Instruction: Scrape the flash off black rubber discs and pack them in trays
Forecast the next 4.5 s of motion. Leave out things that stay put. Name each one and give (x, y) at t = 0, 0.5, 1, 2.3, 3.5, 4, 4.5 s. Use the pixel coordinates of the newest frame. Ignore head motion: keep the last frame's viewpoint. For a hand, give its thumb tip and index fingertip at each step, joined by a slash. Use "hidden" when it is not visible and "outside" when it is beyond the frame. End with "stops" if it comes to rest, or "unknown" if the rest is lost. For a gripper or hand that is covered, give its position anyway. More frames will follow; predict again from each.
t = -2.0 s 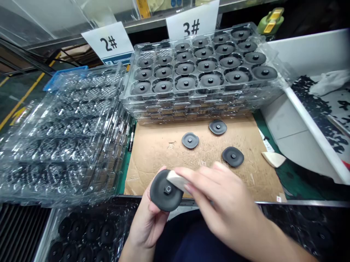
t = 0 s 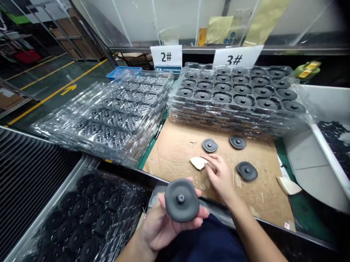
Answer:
black rubber disc: (182, 200) (201, 196) (220, 175) (217, 184) (210, 215) (107, 132) (118, 138)
left hand: (164, 193)/(187, 181) (187, 184)/(210, 177) (214, 165)/(227, 162) (223, 199)/(211, 150) (213, 208)/(206, 203) (102, 133)/(102, 135) unknown
right hand: (205, 165)/(199, 158) (210, 182)/(202, 173) (236, 170)/(232, 151) (233, 189)/(225, 178) (231, 184)/(225, 181) (216, 185)/(210, 183) (213, 150)/(210, 135)

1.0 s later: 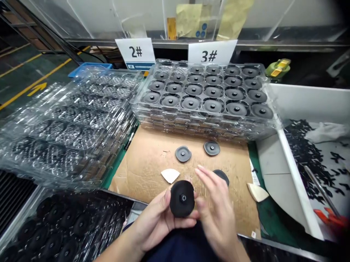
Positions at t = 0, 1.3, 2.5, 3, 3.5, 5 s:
black rubber disc: (182, 199) (176, 212) (167, 250) (33, 161) (60, 162) (60, 162)
black rubber disc: (183, 154) (183, 154) (183, 154) (183, 154) (182, 153) (143, 180)
cream wedge-shaped scraper: (170, 175) (170, 175) (170, 175) (170, 175) (170, 175) (169, 168)
left hand: (172, 191)/(187, 186) (177, 235)/(163, 179) (163, 250)/(161, 239) (11, 170)/(20, 168) unknown
right hand: (192, 199)/(191, 174) (187, 226)/(180, 210) (196, 205)/(192, 199) (188, 199)/(184, 194) (183, 162)/(180, 145) (170, 174)/(167, 165)

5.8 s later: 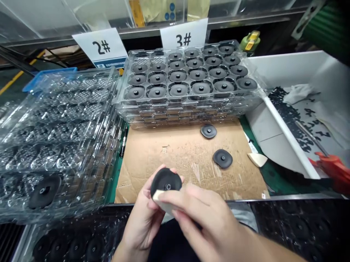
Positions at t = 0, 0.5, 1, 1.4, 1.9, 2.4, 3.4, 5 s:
black rubber disc: (166, 186) (182, 197) (200, 210) (193, 208) (173, 207) (156, 184) (161, 175) (165, 186)
cream wedge-shaped scraper: (163, 201) (204, 178) (193, 190) (195, 173) (158, 199) (182, 172) (144, 197) (166, 180)
right hand: (173, 200)/(154, 186) (214, 192)/(195, 179) (212, 191)/(194, 193) (204, 180)/(192, 175) (190, 194)/(167, 190) (188, 174)/(179, 168) (166, 206)/(146, 193) (180, 187)/(165, 173)

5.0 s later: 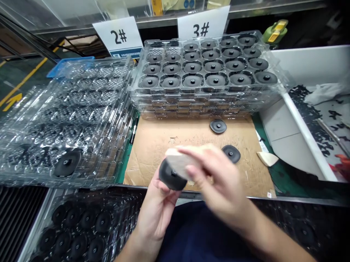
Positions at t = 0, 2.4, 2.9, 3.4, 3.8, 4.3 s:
black rubber disc: (173, 173) (190, 145) (185, 153) (189, 170) (173, 177) (169, 187)
cream wedge-shaped scraper: (179, 162) (203, 163) (203, 163) (203, 163) (191, 162) (155, 174)
red air gun with metal nozzle: (345, 162) hidden hidden (347, 168) stops
left hand: (163, 177)/(163, 158) (186, 151)/(185, 128) (172, 149)/(185, 138) (178, 173)/(188, 151) (161, 181)/(172, 160) (159, 184)/(170, 167)

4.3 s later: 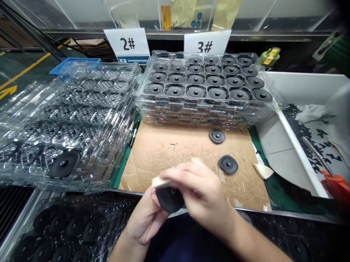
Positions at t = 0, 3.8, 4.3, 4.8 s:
cream wedge-shaped scraper: (162, 182) (187, 169) stops
right hand: (182, 185)/(164, 183) outside/(342, 60) outside (184, 213)/(187, 173)

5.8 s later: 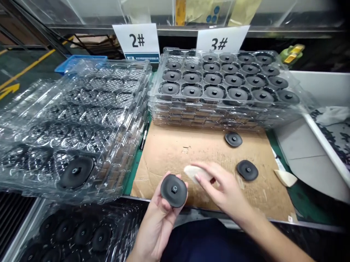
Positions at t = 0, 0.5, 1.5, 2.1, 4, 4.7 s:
black rubber disc: (174, 190) hidden hidden (201, 200) (208, 210) hidden
cream wedge-shaped scraper: (194, 173) (190, 214) (225, 193) (209, 197) (221, 195) (234, 231)
right hand: (196, 184)/(186, 173) (205, 220)/(189, 203) (257, 202)/(231, 198) (238, 200)/(222, 184) (247, 202)/(222, 194) (270, 227)/(242, 213)

